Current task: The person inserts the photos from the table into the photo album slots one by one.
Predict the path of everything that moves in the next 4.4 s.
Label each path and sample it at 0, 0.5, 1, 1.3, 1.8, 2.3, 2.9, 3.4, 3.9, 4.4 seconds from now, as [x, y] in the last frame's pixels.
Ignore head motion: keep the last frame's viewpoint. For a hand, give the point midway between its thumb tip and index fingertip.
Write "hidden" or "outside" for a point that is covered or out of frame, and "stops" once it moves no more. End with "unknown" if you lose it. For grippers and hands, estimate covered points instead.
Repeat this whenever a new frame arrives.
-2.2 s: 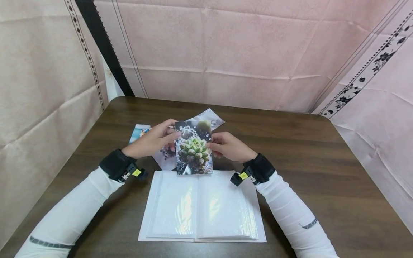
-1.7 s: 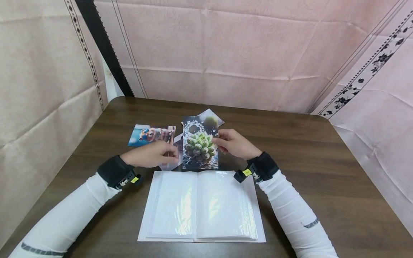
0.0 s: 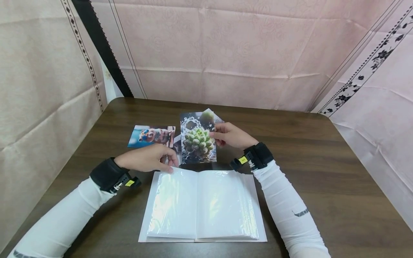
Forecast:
green succulent photo: [198, 138] [196, 141] [195, 142] [195, 143] [195, 142] [194, 140] [192, 141] [190, 142] stops
right hand: [210, 138] [208, 141] [207, 142] [207, 142] [207, 142] [206, 142] [205, 141] [203, 142] stops

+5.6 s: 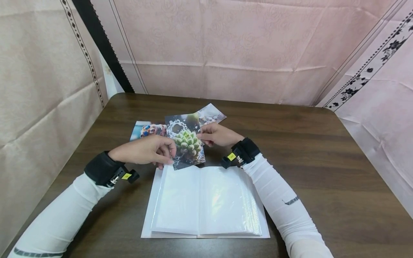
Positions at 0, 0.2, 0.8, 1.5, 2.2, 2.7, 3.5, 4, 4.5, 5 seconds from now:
green succulent photo: [186, 140] [185, 140] [183, 142] [183, 144] [184, 145] [186, 147] [187, 150] [186, 155] [185, 159] [185, 160]
left hand: [172, 159] [172, 159] [172, 159] [173, 159] [174, 159] [174, 160] [175, 159] [178, 144] stops
right hand: [199, 140] [198, 140] [196, 142] [196, 145] [194, 133] [195, 129] [193, 131] [193, 134] [192, 137] [194, 138]

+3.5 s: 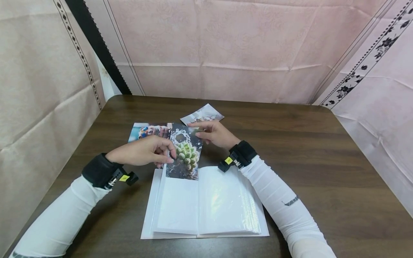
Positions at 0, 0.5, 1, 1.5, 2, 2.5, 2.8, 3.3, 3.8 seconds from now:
green succulent photo: [185, 150] [183, 155] [182, 159] [183, 160] [183, 162] [183, 163] [183, 165] [182, 168] [182, 170]
left hand: [172, 159] [175, 145] [174, 144] [175, 145] [175, 147] [176, 148] [175, 149] [175, 151] [176, 152]
right hand: [190, 131] [190, 134] [190, 138] [191, 138] [190, 139] [191, 141] [191, 143] [191, 146] [191, 148]

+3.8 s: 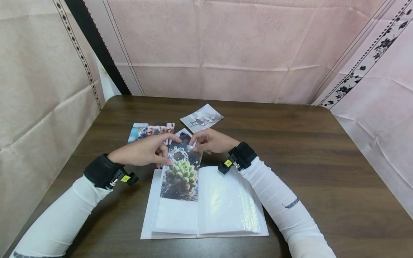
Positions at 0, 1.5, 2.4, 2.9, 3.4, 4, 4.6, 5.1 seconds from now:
green succulent photo: [181, 171] [180, 177] [179, 180] [179, 181] [178, 183] [177, 185] [176, 188] [176, 193]
left hand: [175, 153] [175, 156] [174, 158] [174, 158] [174, 159] [174, 160] [173, 162] [173, 164]
right hand: [190, 149] [190, 155] [190, 157] [190, 158] [190, 159] stops

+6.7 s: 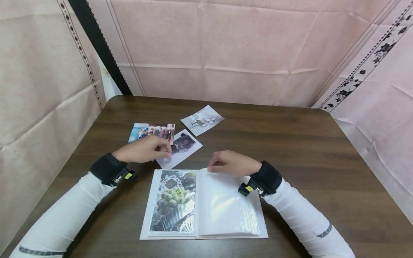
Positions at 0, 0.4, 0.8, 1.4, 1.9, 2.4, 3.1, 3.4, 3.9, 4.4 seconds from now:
pale photo of white flowers in a glass: [202, 120] [202, 120] [202, 120] [202, 120] [204, 120] [204, 119] [197, 111] [186, 116] [188, 117] [194, 127]
left hand: [169, 155] [169, 148] [172, 141] [180, 125] [184, 126] [186, 126] [177, 108] [165, 106] [166, 109] [174, 119]
right hand: [207, 171] [210, 171] [214, 171] [217, 171] [217, 171] [216, 169] [214, 170] stops

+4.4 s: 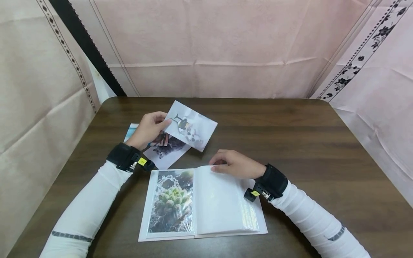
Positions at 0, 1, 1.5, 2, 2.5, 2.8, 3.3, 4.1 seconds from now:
pale photo of white flowers in a glass: [189, 125] [191, 132] [187, 135] stops

